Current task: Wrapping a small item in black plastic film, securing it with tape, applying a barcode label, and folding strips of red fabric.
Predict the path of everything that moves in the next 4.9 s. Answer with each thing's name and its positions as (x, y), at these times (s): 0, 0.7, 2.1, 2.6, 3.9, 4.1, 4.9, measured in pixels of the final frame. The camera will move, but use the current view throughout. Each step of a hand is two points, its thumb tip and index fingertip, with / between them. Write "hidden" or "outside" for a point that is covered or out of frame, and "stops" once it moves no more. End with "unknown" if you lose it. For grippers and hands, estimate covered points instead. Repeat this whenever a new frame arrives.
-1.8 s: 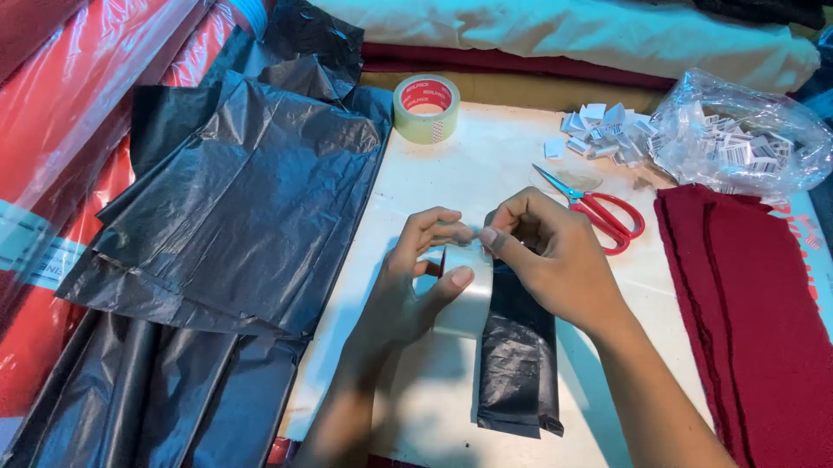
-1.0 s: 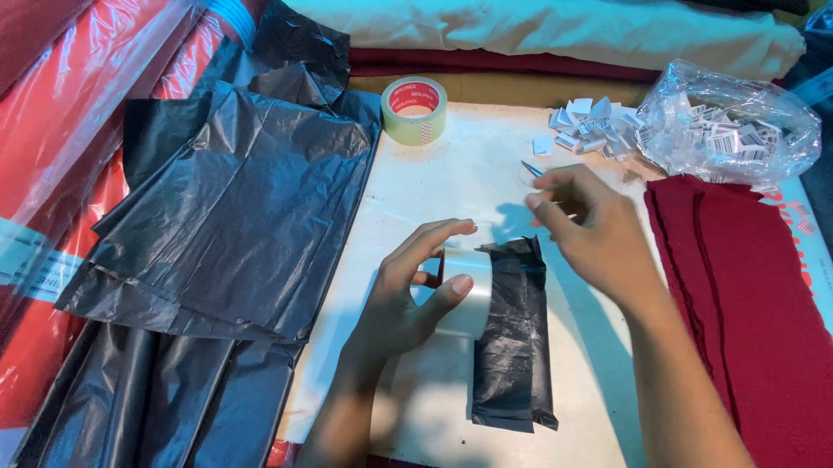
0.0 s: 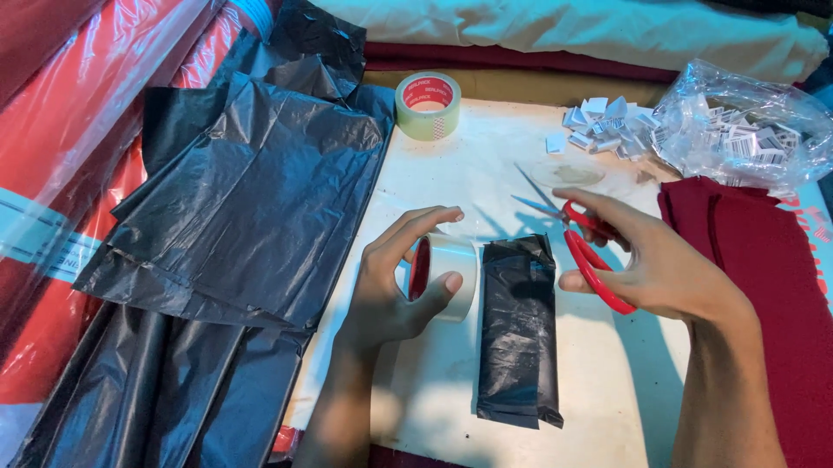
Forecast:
clear tape roll with red core: (442, 277) (458, 304) (460, 304) (468, 308) (473, 310) (472, 312) (438, 230)
red-handled scissors: (577, 237) (576, 289) (583, 289) (577, 290) (582, 290) (581, 291) (592, 215)
left hand: (457, 278)/(458, 213) (471, 304)/(487, 241) (473, 304)/(489, 241) (484, 314)/(496, 247) (491, 317)/(501, 245) (489, 318)/(498, 246) (449, 249)/(450, 211)
right hand: (562, 279)/(560, 190) (571, 322)/(541, 272) (579, 319)/(543, 278) (574, 318)/(539, 275) (580, 317)/(548, 276) (582, 319)/(548, 277) (590, 229)/(602, 204)

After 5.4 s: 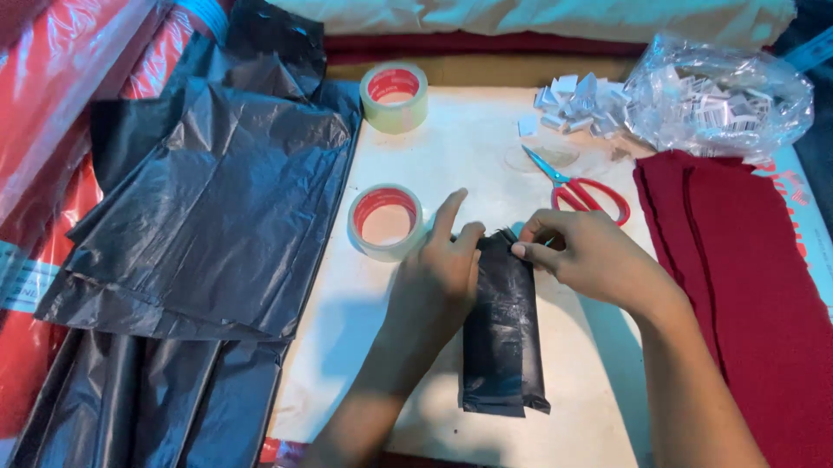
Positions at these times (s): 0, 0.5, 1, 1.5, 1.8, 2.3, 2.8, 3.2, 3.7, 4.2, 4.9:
small black plastic-wrapped package: (501, 325) (499, 322) (500, 325) (497, 320) (498, 323) (505, 331) (502, 332) (507, 334) (506, 332) (508, 333) (505, 342)
left hand: (473, 251)/(481, 233) (490, 249)/(507, 215) (491, 241)/(512, 212) (495, 240)/(508, 212) (487, 249)/(509, 225) (480, 256)/(495, 218) (479, 247)/(495, 218) (482, 261)/(506, 226) (484, 255)/(499, 232) (488, 273)/(509, 254) (487, 299)/(512, 282)
right hand: (527, 249)/(525, 252) (527, 252)/(519, 217) (530, 252)/(518, 235) (522, 252)/(517, 228) (517, 258)/(514, 224) (513, 254)/(512, 234) (509, 256)/(502, 242) (511, 258)/(509, 240) (514, 266)/(505, 251) (520, 274)/(518, 273) (524, 251)/(517, 229)

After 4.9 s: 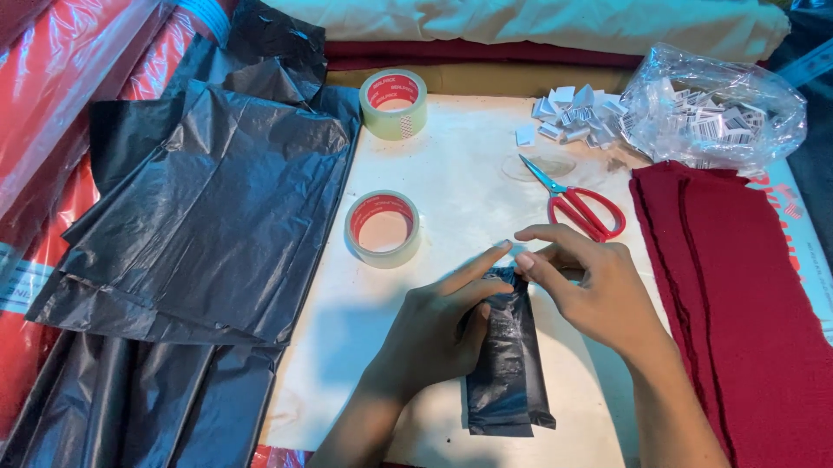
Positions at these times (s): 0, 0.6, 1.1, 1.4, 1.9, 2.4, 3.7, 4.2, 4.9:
small black plastic-wrapped package: (504, 350) (502, 350) (504, 353) (504, 353) (505, 352) (503, 353) (498, 364) (540, 319) (533, 319)
left hand: (486, 306)/(511, 289) (493, 334)/(523, 303) (467, 307)/(477, 275) (482, 312)/(487, 282) (481, 321)/(483, 311) (486, 328)/(479, 315) (476, 323)/(473, 309) (412, 285)/(426, 275) (522, 354)/(520, 297)
right hand: (523, 259)/(516, 237) (543, 259)/(534, 269) (516, 276)/(513, 283) (517, 282)/(508, 290) (515, 274)/(506, 291) (504, 285)/(523, 289) (501, 288)/(517, 284) (462, 412)/(478, 355) (525, 358)/(551, 289)

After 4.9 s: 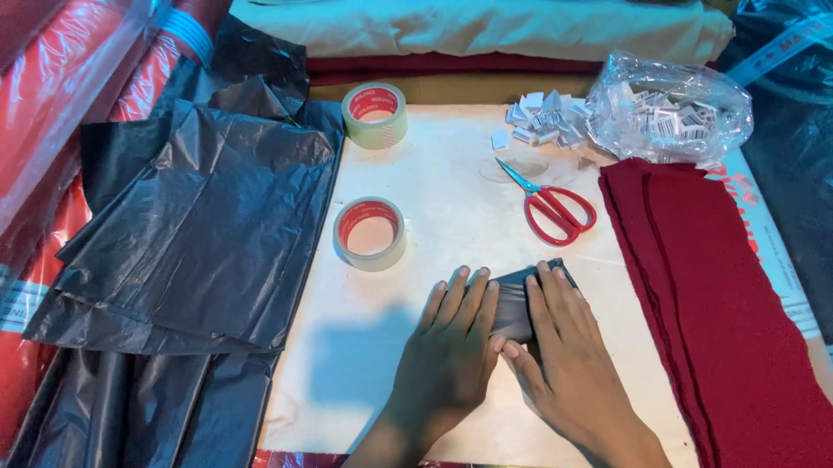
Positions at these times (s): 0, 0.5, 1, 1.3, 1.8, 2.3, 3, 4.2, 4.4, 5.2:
small black plastic-wrapped package: (510, 307) (503, 315) (489, 311) (490, 311) (503, 311) stops
small white barcode label: hidden hidden hidden hidden hidden hidden (661, 91) (492, 203) (496, 210) (493, 217)
left hand: (502, 340)/(497, 286) (477, 342)/(484, 287) (480, 340)/(454, 283) (479, 344)/(461, 286) (461, 335)/(455, 294) (603, 248)/(615, 222) (566, 194)/(584, 178) (482, 196)/(483, 195) (490, 208)/(487, 205) (493, 213)/(498, 206)
right hand: (505, 343)/(526, 278) (523, 350)/(534, 286) (521, 347)/(536, 285) (524, 347)/(542, 286) (557, 336)/(567, 270) (695, 113)/(691, 104) (665, 89)/(670, 80) (500, 214)/(497, 207) (510, 213)/(504, 207) (512, 218)/(503, 210)

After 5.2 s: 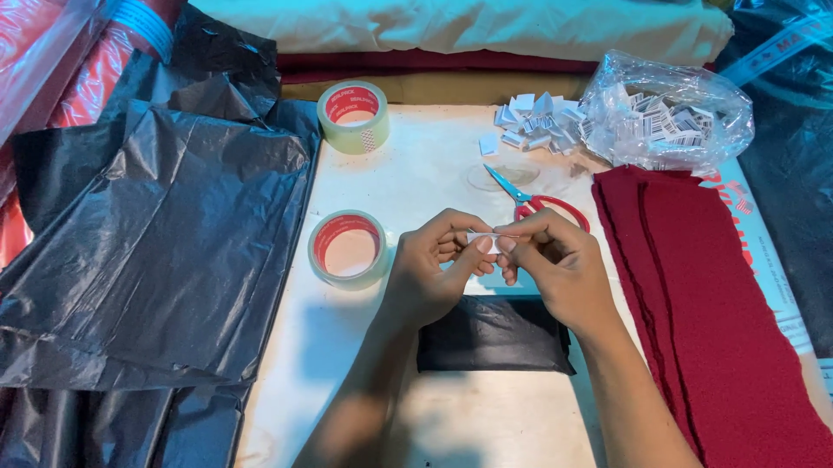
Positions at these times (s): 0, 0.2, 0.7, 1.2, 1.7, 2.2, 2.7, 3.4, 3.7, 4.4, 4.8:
small white barcode label: (485, 242) (491, 243) (494, 241) (497, 233) (492, 231) (498, 225) stops
left hand: (485, 239)/(491, 230) (484, 243)/(490, 239) (481, 238)/(488, 233) (485, 231)/(488, 211) (489, 232)/(488, 220) (492, 233)/(503, 227) stops
right hand: (506, 241)/(496, 233) (505, 244)/(495, 222) (502, 242)/(495, 228) (510, 229)/(497, 218) (501, 226)/(496, 217) (504, 229)/(499, 227) (506, 230)/(501, 230) (506, 231)/(502, 229) (504, 230)/(500, 230) (510, 224)/(505, 230) (511, 230)/(504, 233)

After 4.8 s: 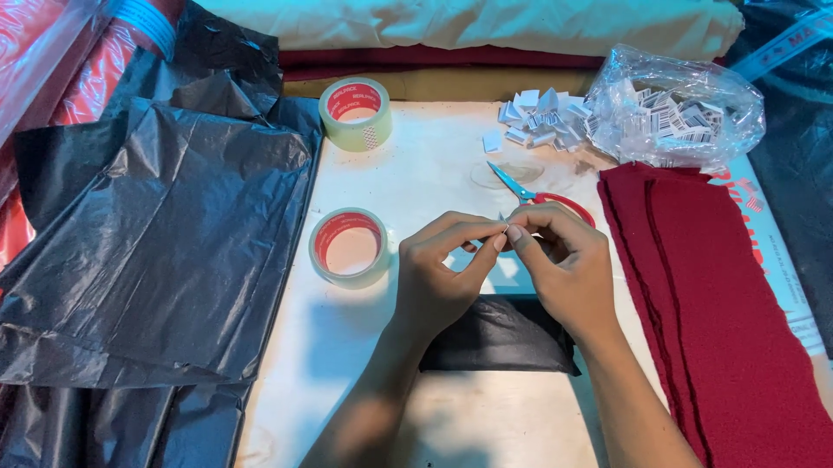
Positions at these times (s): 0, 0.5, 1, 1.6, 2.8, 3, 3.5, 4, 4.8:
small white barcode label: (504, 225) (502, 223) (500, 222) (497, 224) (502, 239) (502, 230) (482, 233) (481, 228) (489, 217)
left hand: (502, 232)/(507, 224) (502, 234)/(508, 228) (499, 232)/(507, 226) (496, 232)/(505, 225) (493, 230)/(501, 223) (500, 232)/(499, 222) (481, 228)/(469, 201) (484, 228)/(477, 211) (494, 219)/(485, 208)
right hand: (514, 228)/(508, 231) (509, 227)/(504, 228) (513, 228)/(507, 229) (509, 234)/(504, 231) (513, 221)/(509, 223) (508, 226)/(510, 212) (499, 226)/(490, 216) (492, 220)/(498, 215) (504, 221)/(488, 211)

